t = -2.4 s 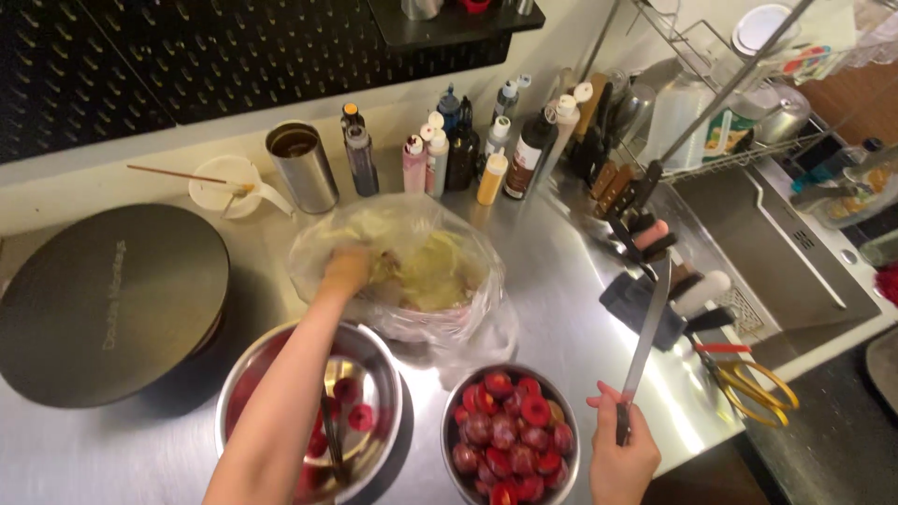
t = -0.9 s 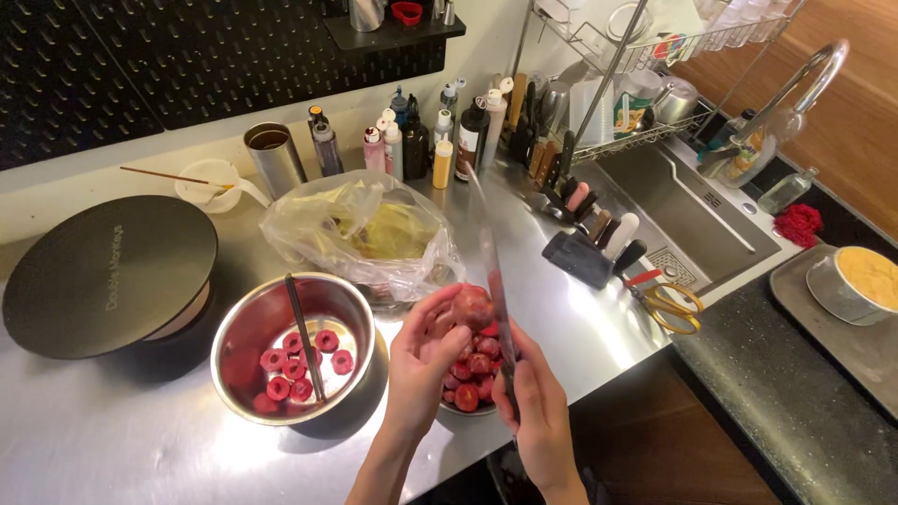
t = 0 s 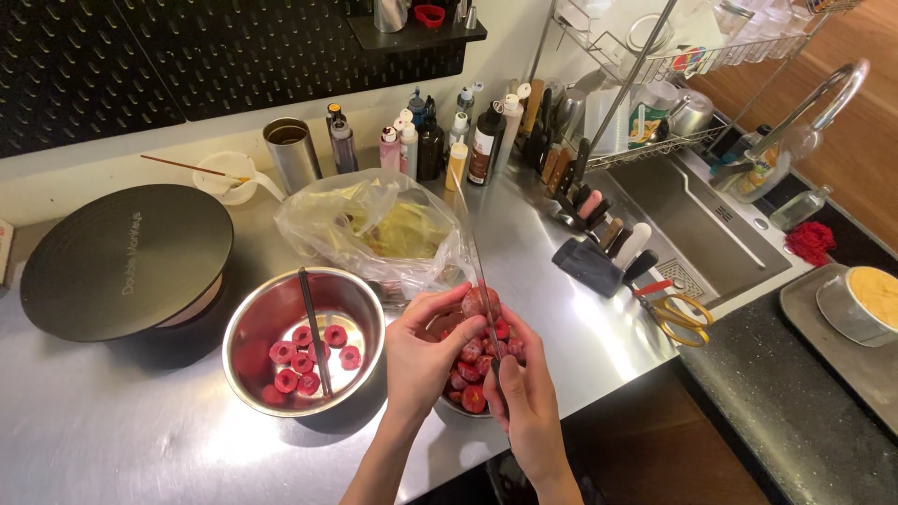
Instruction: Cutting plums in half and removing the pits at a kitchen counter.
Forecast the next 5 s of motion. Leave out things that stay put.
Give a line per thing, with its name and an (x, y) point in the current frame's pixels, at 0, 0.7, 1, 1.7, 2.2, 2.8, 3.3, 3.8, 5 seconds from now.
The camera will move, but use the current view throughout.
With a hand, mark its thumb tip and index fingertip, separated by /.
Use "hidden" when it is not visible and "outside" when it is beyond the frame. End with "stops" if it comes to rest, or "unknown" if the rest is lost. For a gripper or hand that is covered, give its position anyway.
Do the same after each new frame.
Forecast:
large kitchen knife: (480, 281) (481, 292) (489, 289) (477, 279) (484, 274) (488, 272) (516, 278) (512, 251) (449, 284)
dark red plum: (480, 304) (481, 309) (484, 310) (480, 308) (477, 305) (483, 301) (470, 285) (486, 340) hidden
left hand: (479, 322)/(467, 284) (474, 321)/(461, 295) (485, 323)/(473, 305) (479, 323)/(470, 301) (476, 330)/(455, 285) (477, 325)/(465, 281) (468, 308)/(460, 273) (490, 329)/(483, 317) (482, 350)/(464, 327)
right hand: (510, 352)/(501, 310) (506, 345)/(501, 315) (513, 341)/(502, 313) (508, 349)/(500, 305) (516, 342)/(499, 302) (523, 344)/(510, 299) (505, 361)/(503, 365) (502, 309)/(501, 330) (470, 320)/(485, 316)

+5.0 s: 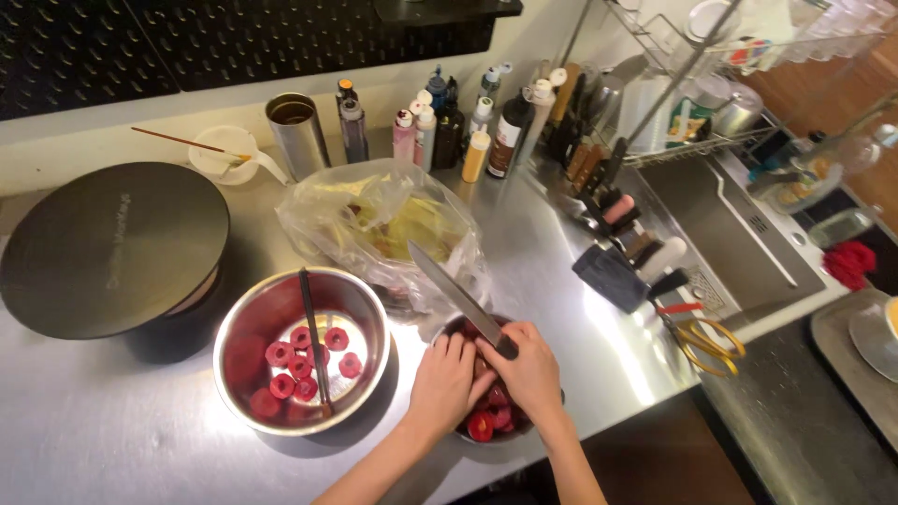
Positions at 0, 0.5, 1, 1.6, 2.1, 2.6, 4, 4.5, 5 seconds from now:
large kitchen knife: (462, 300) (566, 252) (540, 269) (543, 276) (537, 273) (504, 275) (513, 330) (502, 331) (499, 311)
dark red plum: hidden hidden hidden hidden (369, 202) (491, 304) (502, 347) (499, 348) (497, 342)
left hand: (493, 376)/(475, 350) (373, 248)/(374, 244) (363, 274)/(354, 250) (383, 257)/(387, 229) (380, 220)/(355, 195) (488, 335)/(486, 281) (497, 373)/(488, 324) (479, 354)/(487, 348) (493, 367)/(480, 331)
right hand: (482, 342)/(499, 337) (541, 309)/(535, 309) (528, 316)/(526, 317) (530, 330)/(528, 326) (533, 332)/(529, 317) (540, 367)/(524, 316) (543, 404)/(524, 350) (526, 405)/(521, 348) (535, 399)/(518, 343)

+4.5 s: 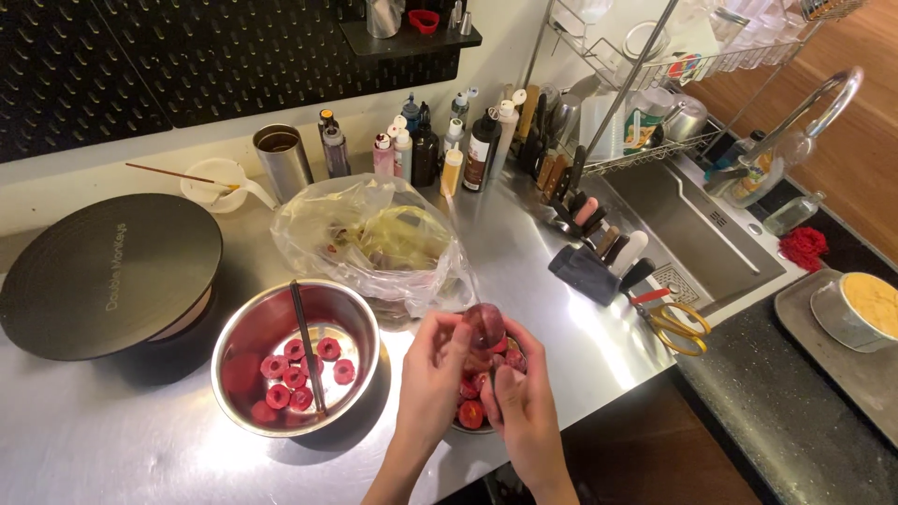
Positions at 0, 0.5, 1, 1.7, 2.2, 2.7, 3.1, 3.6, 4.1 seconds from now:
large kitchen knife: (483, 306) (479, 289) (485, 292) (487, 295) (489, 280) (518, 252) (506, 270) (535, 269) (488, 298)
dark red plum: (483, 324) (478, 314) (480, 313) (477, 317) (477, 310) (488, 345) (493, 344) (452, 329) hidden
left hand: (464, 329)/(472, 326) (477, 336)/(463, 306) (484, 328)/(478, 303) (480, 334)/(472, 302) (477, 337)/(465, 287) (481, 343)/(484, 324) (482, 333)/(488, 349) (443, 306)/(462, 344) (456, 363)/(441, 366)
right hand: (507, 365)/(501, 322) (513, 358)/(499, 319) (516, 359)/(503, 317) (522, 366)/(505, 316) (527, 360)/(502, 320) (515, 321)/(505, 328) (507, 328)/(514, 349) (522, 308)/(514, 322) (500, 341)/(518, 335)

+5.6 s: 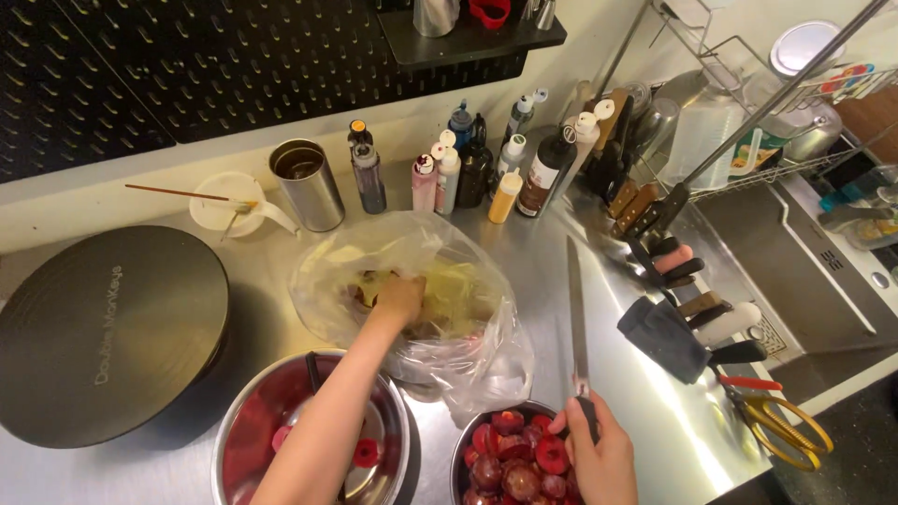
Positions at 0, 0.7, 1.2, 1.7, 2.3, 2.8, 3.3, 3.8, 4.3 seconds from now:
large kitchen knife: (578, 337) (572, 385) (556, 492) outside (531, 489) (544, 491) outside (559, 493) (569, 486)
dark red plum: hidden (485, 411) outside outside outside outside outside outside outside
left hand: (417, 305)/(421, 290) (498, 442)/(483, 375) outside/(527, 492) outside outside outside outside outside outside
right hand: (572, 406)/(572, 387) outside/(560, 440) outside outside outside outside outside outside outside

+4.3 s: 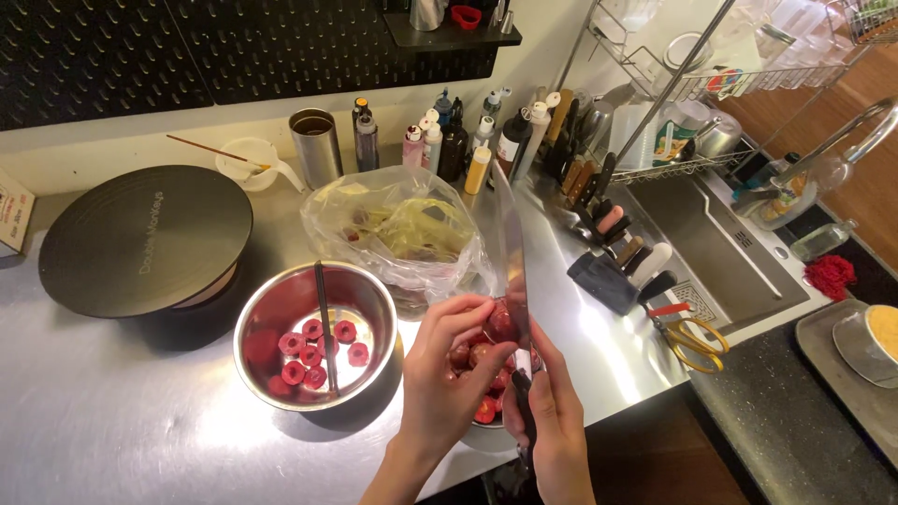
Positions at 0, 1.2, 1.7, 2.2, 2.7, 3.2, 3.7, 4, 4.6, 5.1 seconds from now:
large kitchen knife: (515, 274) (540, 276) (375, 361) (548, 309) (553, 333) (496, 344) (581, 410) (677, 456) (686, 504) outside
dark red plum: (504, 321) (502, 364) (459, 355) (429, 349) (467, 337) (528, 362) (609, 436) (683, 475) outside outside
left hand: (507, 348)/(488, 306) (500, 357)/(501, 349) (433, 380)/(442, 384) (437, 333)/(444, 347) (455, 337)/(463, 324) (509, 364)/(518, 349) (599, 439)/(599, 425) (673, 486)/(666, 457) outside/(718, 503) outside
right hand: (545, 370)/(526, 323) (518, 341)/(523, 355) (429, 401)/(459, 385) (525, 359)/(546, 358) (536, 376)/(553, 361) (540, 416)/(559, 371) outside/(645, 460) outside outside outside

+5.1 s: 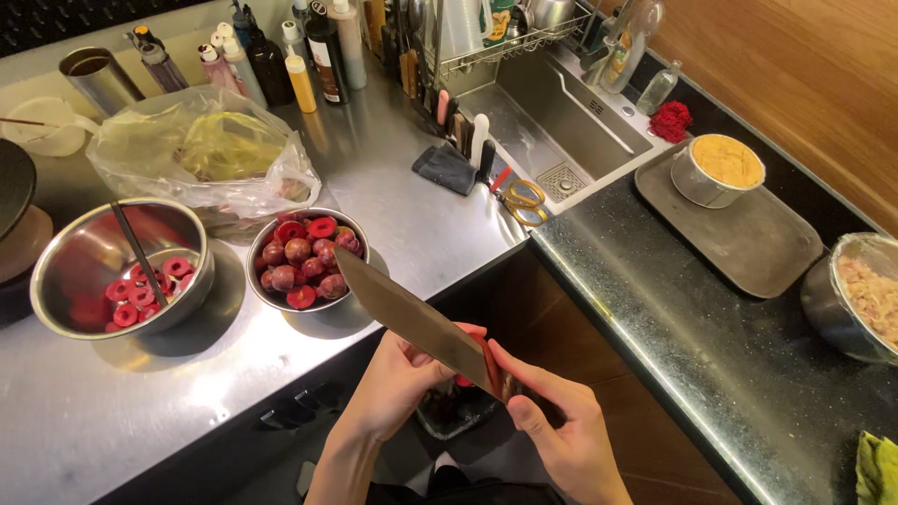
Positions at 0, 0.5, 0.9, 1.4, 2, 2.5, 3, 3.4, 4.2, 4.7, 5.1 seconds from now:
large kitchen knife: (424, 327) (430, 320) (424, 304) (422, 307) (423, 319) (438, 310) (419, 331) (431, 321) (418, 345) (426, 343) (425, 326)
dark red plum: (477, 353) (488, 338) (485, 340) (486, 347) (489, 341) (484, 352) (493, 344) (488, 343) (492, 341) (496, 349) (500, 353)
left hand: (463, 361)/(477, 332) (476, 361)/(481, 311) (470, 362)/(477, 319) (471, 376)/(487, 318) (473, 370)/(480, 313) (470, 373)/(491, 332) (476, 379)/(486, 318) (476, 373)/(482, 320) (481, 381)/(484, 315) (471, 385)/(486, 323) (476, 384)/(488, 332)
right hand: (510, 402)/(505, 348) (505, 392)/(510, 330) (511, 384)/(510, 331) (508, 391)/(501, 335) (502, 391)/(515, 333) (522, 389)/(513, 344) (504, 406)/(520, 330) (513, 398)/(515, 333) (504, 405)/(519, 332) (513, 411)/(515, 341) (511, 404)/(515, 338)

